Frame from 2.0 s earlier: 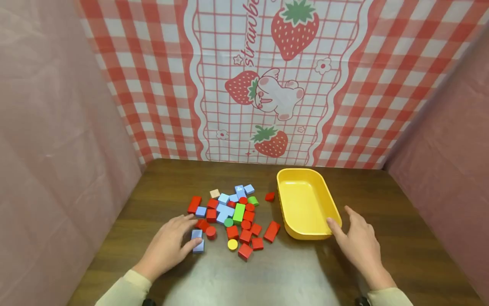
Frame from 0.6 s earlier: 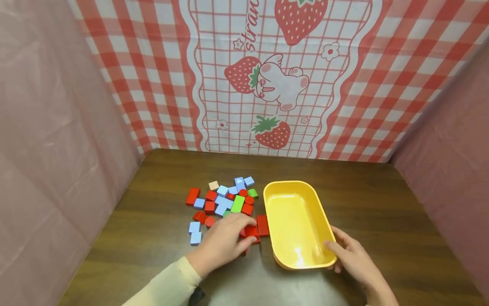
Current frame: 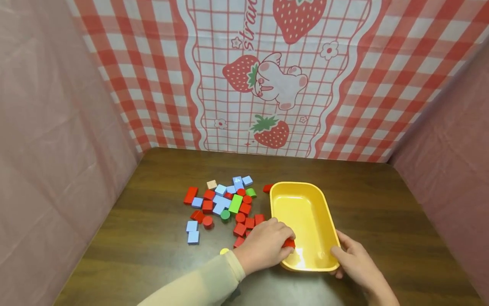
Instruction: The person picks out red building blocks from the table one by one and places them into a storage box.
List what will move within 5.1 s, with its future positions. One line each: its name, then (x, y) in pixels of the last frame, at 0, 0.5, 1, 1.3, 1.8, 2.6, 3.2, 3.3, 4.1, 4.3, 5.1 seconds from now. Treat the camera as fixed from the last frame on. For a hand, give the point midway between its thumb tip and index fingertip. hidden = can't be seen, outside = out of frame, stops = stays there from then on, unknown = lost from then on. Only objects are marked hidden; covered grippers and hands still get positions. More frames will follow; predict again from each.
yellow plastic storage box: (303, 226) (305, 227) (304, 226) (302, 226) (292, 224) stops
red wedge block: (267, 188) (267, 188) (264, 182) (262, 179) (274, 218) (269, 224) stops
red square block: (239, 242) (239, 242) (239, 242) (239, 242) (239, 242) (240, 242) (274, 249) (282, 254) (277, 255) stops
red square block: (252, 237) (252, 237) (252, 237) (252, 237) (252, 237) (252, 237) hidden hidden hidden (247, 236) (249, 256)
left hand: (297, 244) (268, 185) (274, 189) (265, 179) (282, 218) (248, 243) (279, 249) (288, 255) (265, 242) (253, 237) (252, 258)
right hand: (331, 238) (333, 239) (332, 240) (330, 239) (318, 239) stops

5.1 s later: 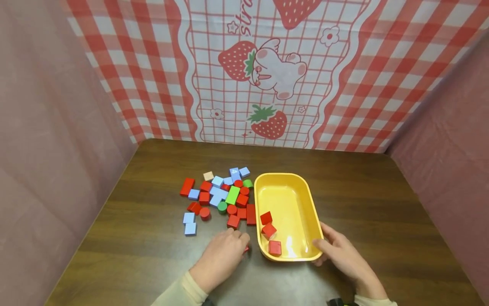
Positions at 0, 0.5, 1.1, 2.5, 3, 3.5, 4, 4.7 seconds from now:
red square block: (246, 248) (278, 239) (289, 243) stops
red cube block: (233, 222) (233, 222) (233, 222) (237, 231) (257, 221) hidden hidden (265, 221)
left hand: (250, 251) (286, 242) (296, 246) (242, 233) (267, 221) (293, 231) (287, 236) (245, 212)

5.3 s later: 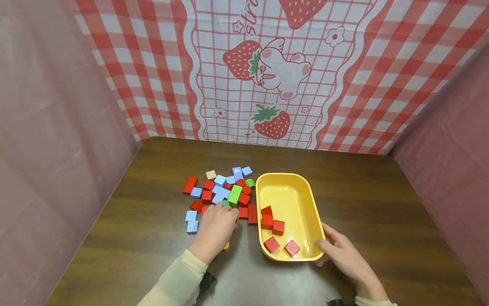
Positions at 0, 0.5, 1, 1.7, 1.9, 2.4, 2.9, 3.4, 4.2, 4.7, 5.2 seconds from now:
red cylinder block: hidden (263, 226) (266, 229) (271, 232) (271, 233) (267, 236) stops
long red rectangular block: (253, 213) (253, 213) (253, 213) (253, 213) (253, 213) (253, 213) (253, 213) (244, 235) (292, 237) (289, 222) (289, 222)
left hand: (243, 222) (272, 227) (278, 232) (276, 235) (276, 237) (261, 215) (257, 227) (249, 240) (299, 236) (284, 227) (246, 219)

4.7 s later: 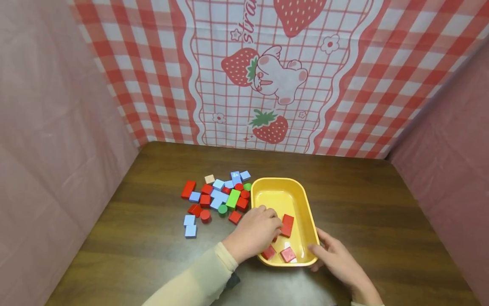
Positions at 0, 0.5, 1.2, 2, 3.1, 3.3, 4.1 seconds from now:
red square block: (235, 217) (240, 217) (274, 237) (279, 249) (276, 245) stops
red cube block: (242, 203) (242, 203) (242, 203) (242, 203) (243, 223) (241, 217) (278, 216)
left hand: (282, 230) (244, 223) (278, 234) (284, 241) (245, 223) (246, 219) (283, 212)

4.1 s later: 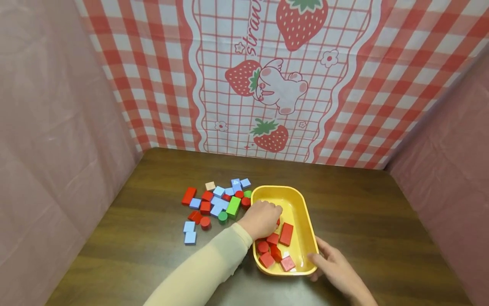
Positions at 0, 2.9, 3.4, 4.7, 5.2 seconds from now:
red cylinder block: (245, 202) (257, 187) (305, 254) (295, 254) (295, 254)
small red block: (227, 198) (227, 198) (227, 198) (227, 198) (237, 199)
left hand: (283, 219) (265, 193) (308, 251) (274, 203) (251, 190)

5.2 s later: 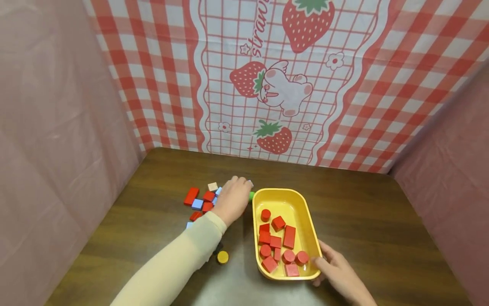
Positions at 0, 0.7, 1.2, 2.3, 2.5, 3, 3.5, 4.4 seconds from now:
small red block: (239, 199) (254, 201) (275, 230) stops
red cube block: (209, 196) (209, 196) (209, 196) (205, 192) (220, 192) (283, 266) (276, 269) (276, 269)
red cube block: (207, 207) (207, 207) (207, 207) (207, 207) (207, 207) (207, 207) (211, 206) (218, 204)
left hand: (254, 191) (258, 203) (278, 231) (213, 195) (230, 196) (290, 269) (223, 207) (226, 207)

